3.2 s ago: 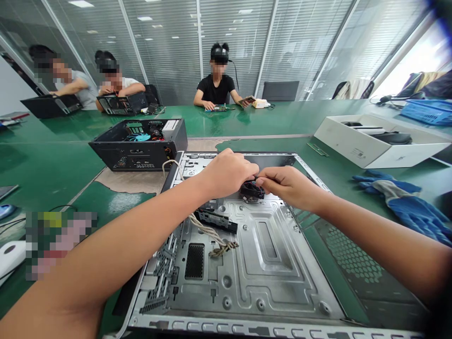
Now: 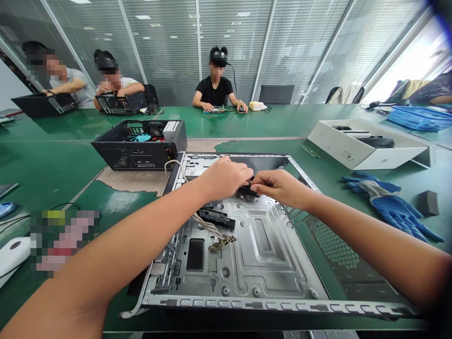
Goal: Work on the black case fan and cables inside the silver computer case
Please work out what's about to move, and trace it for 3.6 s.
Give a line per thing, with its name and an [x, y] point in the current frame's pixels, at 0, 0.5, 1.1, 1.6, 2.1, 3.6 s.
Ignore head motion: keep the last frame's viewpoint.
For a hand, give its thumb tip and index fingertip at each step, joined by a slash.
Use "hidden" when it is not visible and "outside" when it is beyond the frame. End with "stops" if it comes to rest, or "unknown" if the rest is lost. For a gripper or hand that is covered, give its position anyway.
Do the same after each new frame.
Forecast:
thin black fan cable: [250, 185] [250, 184] [246, 187] [244, 191] [237, 194] [238, 197]
left hand: [244, 179]/[240, 182] [239, 179]/[240, 184] [238, 186]/[239, 190] [236, 187]/[237, 191] [230, 190]/[232, 195] [232, 192]/[231, 197]
right hand: [252, 188]/[259, 193] [252, 186]/[260, 193] [249, 190]/[254, 198] [247, 193]/[259, 202] [243, 196]/[253, 206] [242, 200]/[253, 208]

